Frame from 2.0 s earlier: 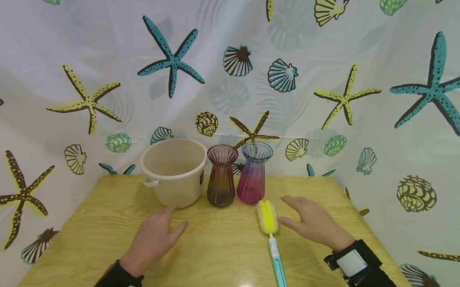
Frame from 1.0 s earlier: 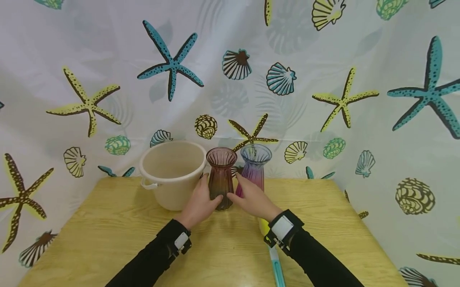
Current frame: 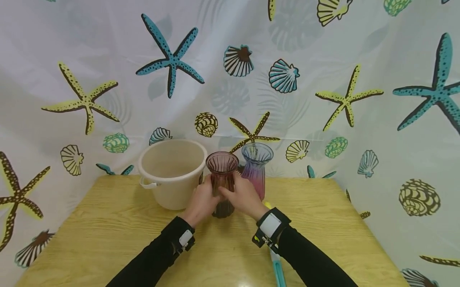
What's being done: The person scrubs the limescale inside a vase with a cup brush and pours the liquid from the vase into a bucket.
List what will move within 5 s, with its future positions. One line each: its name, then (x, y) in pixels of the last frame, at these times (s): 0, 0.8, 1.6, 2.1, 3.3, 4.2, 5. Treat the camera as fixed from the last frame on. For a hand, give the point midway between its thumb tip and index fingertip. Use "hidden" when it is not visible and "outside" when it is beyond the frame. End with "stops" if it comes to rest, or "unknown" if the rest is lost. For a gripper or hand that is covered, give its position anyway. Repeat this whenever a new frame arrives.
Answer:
brown ribbed glass vase: (223, 185) (253, 206) (315, 217) (305, 221) (262, 228) (256, 228) (256, 227)
cup brush with yellow sponge and teal handle: (275, 255) (275, 255) (275, 255) (275, 255) (275, 255) (218, 260) (222, 259)
left hand: (221, 181) (249, 201) (305, 213) (298, 216) (260, 222) outside (242, 270)
right hand: (225, 177) (253, 200) (312, 211) (303, 214) (262, 222) (256, 222) (256, 222)

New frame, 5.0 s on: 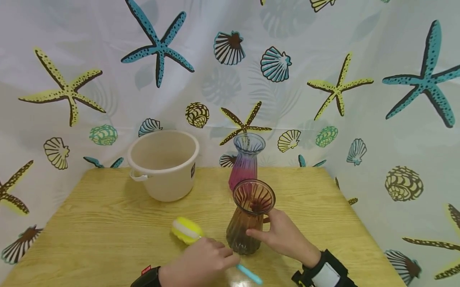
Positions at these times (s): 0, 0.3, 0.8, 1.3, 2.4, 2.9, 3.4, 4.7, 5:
cup brush with yellow sponge and teal handle: (214, 250) (225, 233) (198, 159) (233, 146) (252, 190) (252, 201) (250, 202) (245, 201) (249, 201)
left hand: (235, 259) (229, 227) (206, 152) (235, 134) (256, 180) (261, 191) (259, 188) (254, 177) (257, 177)

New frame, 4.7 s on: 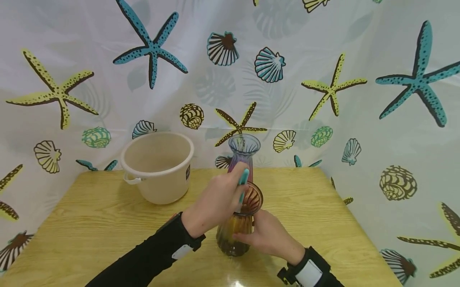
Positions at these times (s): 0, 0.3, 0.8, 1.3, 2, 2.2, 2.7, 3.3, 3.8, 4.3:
cup brush with yellow sponge and teal handle: (239, 203) (244, 203) (248, 202) (242, 204) (244, 202) (244, 203) (243, 201) (241, 203) (246, 202) (249, 198)
left hand: (248, 179) (252, 179) (255, 188) (249, 187) (249, 184) (250, 185) (250, 183) (248, 183) (252, 179) (255, 185)

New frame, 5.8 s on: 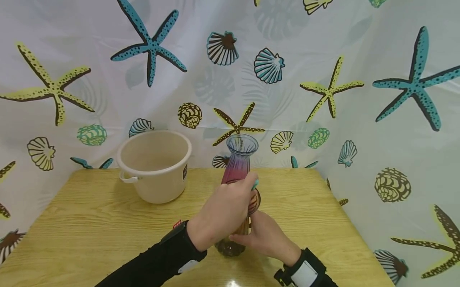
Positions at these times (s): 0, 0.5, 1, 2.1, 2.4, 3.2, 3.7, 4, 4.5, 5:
cup brush with yellow sponge and teal handle: (250, 196) (246, 202) (257, 195) (240, 204) (241, 205) (244, 204) (243, 205) (246, 206) (246, 200) (245, 205)
left hand: (254, 187) (252, 181) (262, 188) (247, 179) (251, 180) (252, 187) (251, 182) (254, 187) (253, 188) (252, 184)

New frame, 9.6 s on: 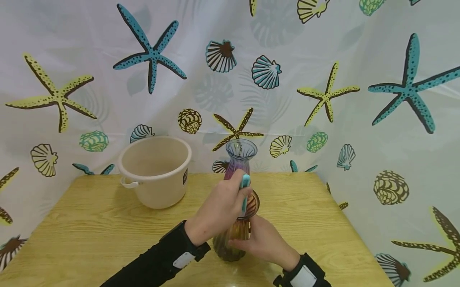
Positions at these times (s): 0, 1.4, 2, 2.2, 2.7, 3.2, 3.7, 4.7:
cup brush with yellow sponge and teal handle: (243, 208) (243, 209) (248, 200) (247, 201) (240, 209) (247, 202) (238, 208) (248, 201)

